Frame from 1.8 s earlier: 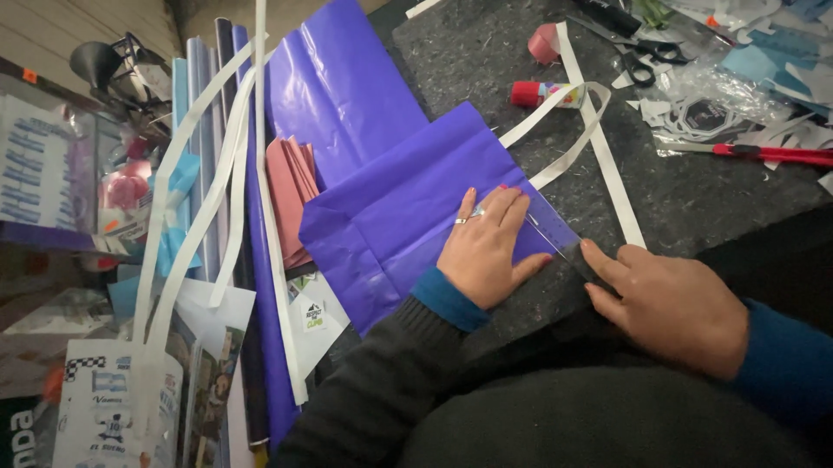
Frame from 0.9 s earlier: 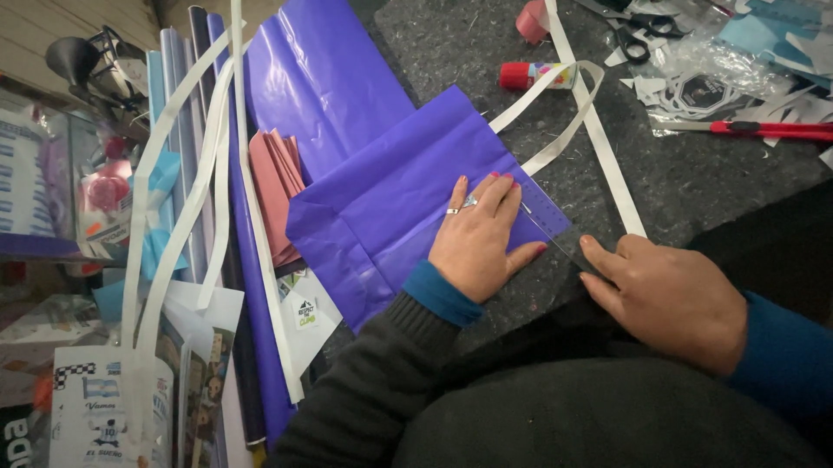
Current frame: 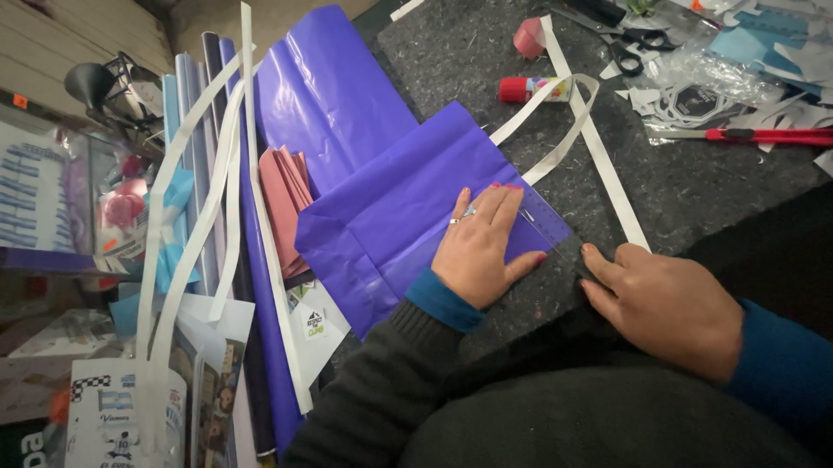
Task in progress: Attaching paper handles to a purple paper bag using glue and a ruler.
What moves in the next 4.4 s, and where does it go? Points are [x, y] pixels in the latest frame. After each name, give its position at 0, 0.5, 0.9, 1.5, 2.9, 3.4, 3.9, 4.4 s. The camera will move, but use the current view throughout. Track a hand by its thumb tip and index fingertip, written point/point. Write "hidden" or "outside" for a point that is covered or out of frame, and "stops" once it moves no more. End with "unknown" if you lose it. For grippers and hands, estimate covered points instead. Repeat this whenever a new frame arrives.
looped white paper handle strip: [578, 95] [578, 95] [578, 95] [578, 95] [564, 79] stops
left hand: [541, 255]/[517, 190] [551, 282]/[531, 204] [560, 306]/[549, 211] stops
right hand: [595, 302]/[585, 264] [593, 298]/[587, 258] [594, 297]/[590, 260] [582, 221]/[579, 190] [534, 171]/[539, 171] stops

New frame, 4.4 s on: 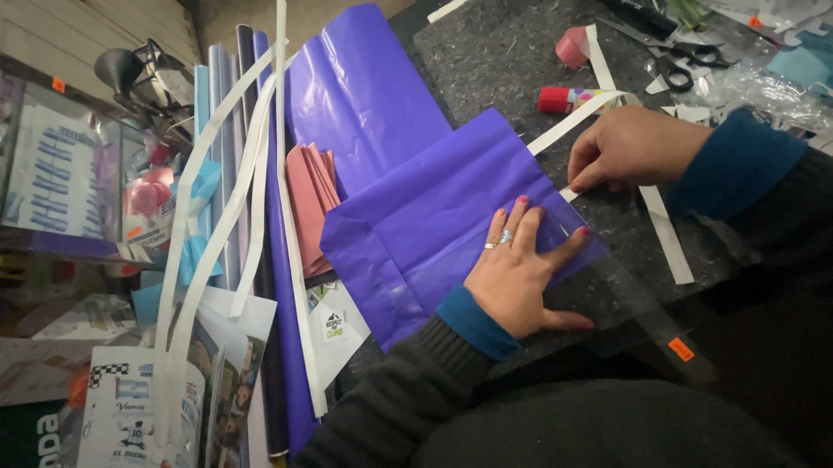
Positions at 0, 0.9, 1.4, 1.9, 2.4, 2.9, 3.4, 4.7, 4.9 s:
right hand: [572, 189]/[579, 190] [573, 190]/[581, 192] [562, 182]/[520, 161] [545, 184]/[540, 171] [549, 191]/[511, 167] [559, 172]/[517, 150] [622, 198]/[612, 176] [572, 189]/[575, 180] [571, 189]/[574, 180]

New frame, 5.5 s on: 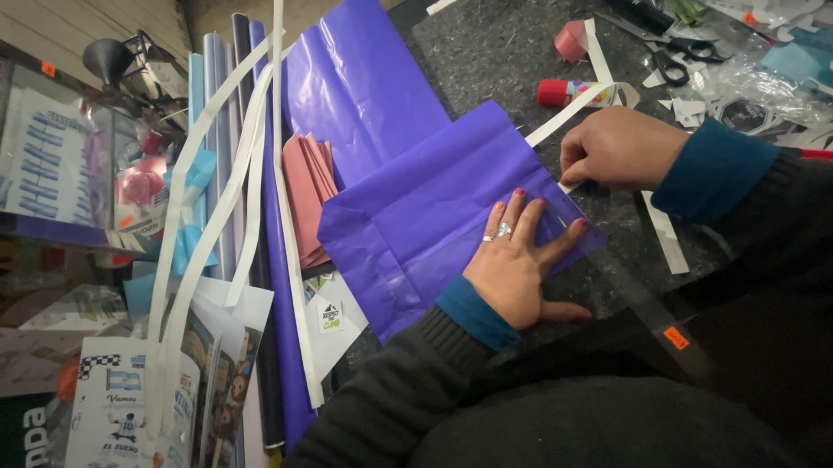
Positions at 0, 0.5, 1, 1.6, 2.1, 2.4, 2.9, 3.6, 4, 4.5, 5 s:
right hand: [567, 181]/[573, 178] [567, 182]/[573, 176] [565, 179]/[573, 177] [562, 183]/[571, 179] [564, 180]/[572, 177] [564, 183]/[572, 178] [565, 183]/[573, 180] [576, 172]/[577, 161] [571, 174]/[573, 170] stops

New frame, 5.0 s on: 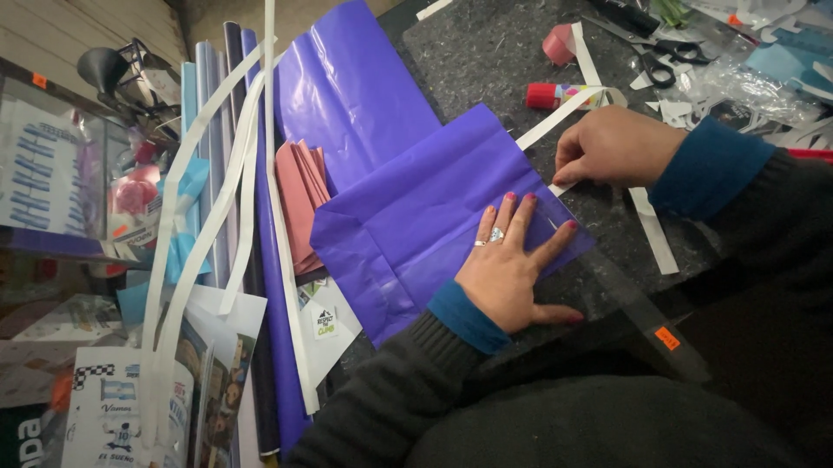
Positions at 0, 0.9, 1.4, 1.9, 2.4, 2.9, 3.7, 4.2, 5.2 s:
clear plastic ruler with orange sticker: [591, 252] [591, 252] [591, 252] [594, 248] [667, 225] [653, 36] stops
left hand: [580, 318]/[571, 221] [578, 317]/[554, 210] [580, 320]/[552, 210] [583, 319]/[555, 211] [585, 327]/[536, 208] [579, 320]/[549, 210] stops
right hand: [559, 182]/[565, 177] [571, 213]/[542, 192] [571, 217]/[552, 194] [651, 348]/[663, 281] [726, 308]/[719, 249] [620, 139]/[612, 116] [565, 216]/[544, 200] [561, 205]/[543, 192] [564, 218]/[538, 199]

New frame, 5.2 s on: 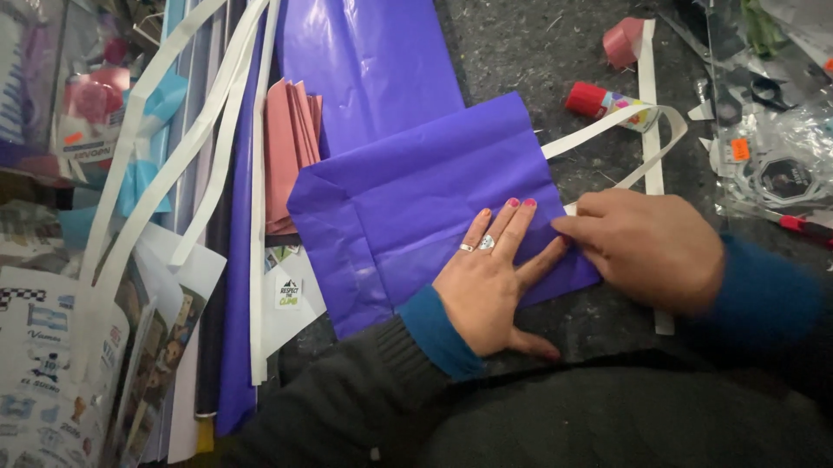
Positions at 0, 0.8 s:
right hand: [572, 249]/[549, 222] [604, 253]/[555, 225]

